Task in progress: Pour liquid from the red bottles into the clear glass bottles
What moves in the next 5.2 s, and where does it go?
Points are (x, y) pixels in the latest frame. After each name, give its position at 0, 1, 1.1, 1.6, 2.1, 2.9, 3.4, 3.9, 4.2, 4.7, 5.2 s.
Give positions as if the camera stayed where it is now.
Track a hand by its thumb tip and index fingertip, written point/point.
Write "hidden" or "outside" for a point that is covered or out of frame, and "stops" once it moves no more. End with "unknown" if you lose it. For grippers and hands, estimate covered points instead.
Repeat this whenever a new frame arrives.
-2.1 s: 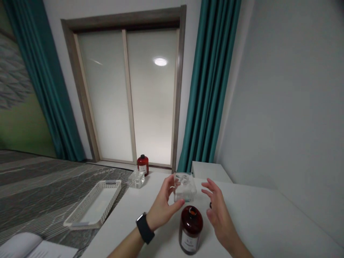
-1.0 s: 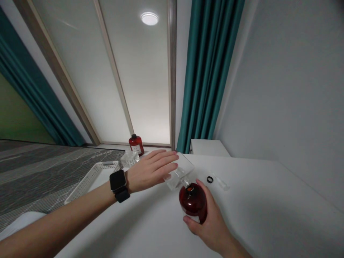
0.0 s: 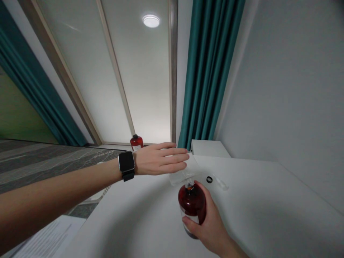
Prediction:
clear square glass bottle: (184, 171) (185, 174) (185, 174) (185, 173) (185, 172) (189, 170) (191, 168) stops
red bottle with white label: (192, 209) (194, 211) (194, 211) (193, 208) (193, 204) (195, 200) (195, 199) (195, 199) stops
left hand: (174, 165)/(184, 169) (180, 167)/(189, 175) (180, 167)/(189, 175) (181, 169)/(189, 174) (182, 167)/(190, 171) (186, 165)/(193, 168) (190, 164)/(197, 167) (194, 164)/(200, 170) (196, 168)/(200, 172) stops
right hand: (185, 216)/(194, 183) (186, 219)/(195, 184) (186, 219)/(195, 184) (186, 215)/(194, 183) (186, 209)/(194, 180) (188, 202)/(196, 177) (188, 201)/(197, 176) (187, 199)/(197, 177) stops

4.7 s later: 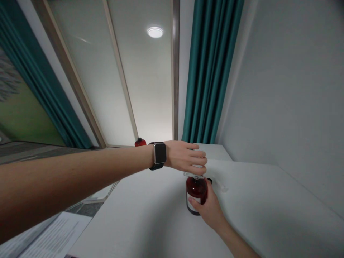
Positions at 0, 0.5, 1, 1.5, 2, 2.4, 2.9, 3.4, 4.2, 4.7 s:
clear square glass bottle: (195, 166) (195, 166) (197, 167) (195, 166) (196, 166) (196, 164) (195, 164) (200, 166) (201, 165) (206, 165)
left hand: (199, 168)/(202, 170) (200, 167)/(202, 169) (201, 169)/(204, 171) (199, 167)/(203, 171) (198, 168)/(202, 171) (196, 164)/(201, 170) (193, 161)/(200, 167) (193, 162)/(206, 169) (190, 161)/(188, 142) (203, 172)/(201, 151)
right hand: (190, 196)/(198, 176) (189, 196)/(197, 177) (189, 196)/(198, 177) (189, 196)/(198, 177) (188, 195)/(198, 177) (189, 195)/(198, 176) (190, 202)/(202, 175) (212, 162)/(202, 157) (213, 161)/(206, 153) (215, 167)/(212, 155)

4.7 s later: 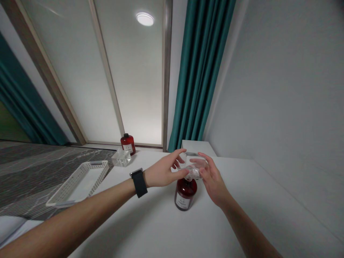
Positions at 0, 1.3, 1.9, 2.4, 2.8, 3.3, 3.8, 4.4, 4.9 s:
left hand: (189, 172)/(188, 152) (184, 175)/(184, 151) (185, 174)/(187, 152) (185, 177)/(188, 152) (185, 177)/(188, 153) (185, 178)/(187, 153) (185, 178)/(187, 153) (184, 179)/(187, 153) (183, 175)/(184, 153)
right hand: (200, 167)/(198, 155) (201, 170)/(201, 157) (199, 171)/(201, 158) (199, 173)/(202, 159) (200, 174)/(201, 159) (199, 175)/(201, 159) (199, 176)/(201, 160) (199, 176)/(201, 160) (197, 173)/(197, 156)

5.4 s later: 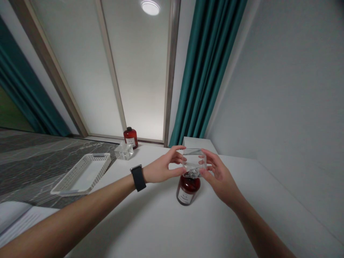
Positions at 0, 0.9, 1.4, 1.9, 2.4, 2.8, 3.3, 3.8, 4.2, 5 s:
clear square glass bottle: (194, 162) (193, 160) (187, 159) (172, 155) (166, 167) (165, 173) (162, 177) (162, 180) (162, 180) (170, 190)
red bottle with white label: (188, 189) (188, 189) (188, 189) (188, 189) (187, 188) (186, 186) (180, 171) stops
black bottle cap: hidden (199, 172) (199, 172) (199, 172) (199, 172) (199, 172) (199, 172) (199, 172) (199, 172) (204, 166)
left hand: (186, 172)/(187, 150) (178, 167)/(190, 153) (183, 168)/(187, 149) (168, 158)/(170, 151) (161, 174)/(162, 161) (157, 181)/(159, 164) (154, 185)/(158, 168) (154, 188)/(157, 173) (154, 188)/(158, 173) (163, 202)/(163, 184)
right hand: (200, 168)/(200, 152) (200, 155)/(198, 155) (208, 152)/(200, 155) (208, 175)/(204, 171) (188, 197)/(195, 170) (187, 194)/(194, 170) (180, 177)/(186, 158) (202, 173)/(199, 166) (200, 175)/(194, 168) (208, 163)/(201, 163)

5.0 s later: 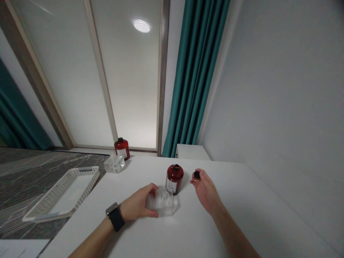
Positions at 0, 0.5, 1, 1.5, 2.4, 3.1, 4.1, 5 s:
black bottle cap: (197, 175) (188, 180) (187, 176) (176, 165) stops
left hand: (157, 217)/(157, 196) (158, 175)/(158, 167) (175, 181)/(174, 167) (178, 182)/(173, 172) (176, 182)/(173, 168) (177, 164)/(180, 160) (177, 171)/(178, 167) (177, 170)/(175, 167)
right hand: (200, 172)/(194, 172) (190, 177)/(190, 179) (188, 175)/(189, 176) (177, 167)/(176, 169) (184, 180)/(182, 164) (176, 181)/(185, 161) stops

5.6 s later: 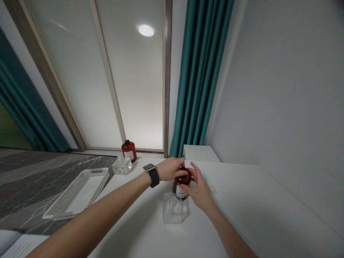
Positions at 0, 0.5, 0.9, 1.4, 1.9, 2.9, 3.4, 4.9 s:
clear square glass bottle: (175, 208) (175, 208) (175, 208) (173, 207) (169, 203) (175, 199) (173, 197) (178, 198)
red bottle with white label: (182, 183) (181, 182) (183, 181) (175, 177) (161, 161) stops
black bottle cap: (183, 168) (182, 168) (186, 165) (177, 165) (161, 149) stops
clear plastic pump top: (213, 188) (213, 188) (213, 188) (213, 188) (213, 188) (207, 182) (195, 194) (181, 187)
left hand: (187, 173)/(183, 170) (186, 171)/(183, 170) (175, 175)/(177, 171) (166, 225)/(168, 191) (163, 218)/(164, 196) (168, 208)/(171, 186) (169, 207)/(172, 184) (174, 209)/(171, 189)
right hand: (181, 184)/(190, 163) (181, 184)/(188, 164) (186, 178)/(190, 163) (177, 177)/(183, 161) (160, 161)/(166, 147) (208, 184)/(210, 183) (189, 195)/(187, 191) (191, 193)/(191, 175)

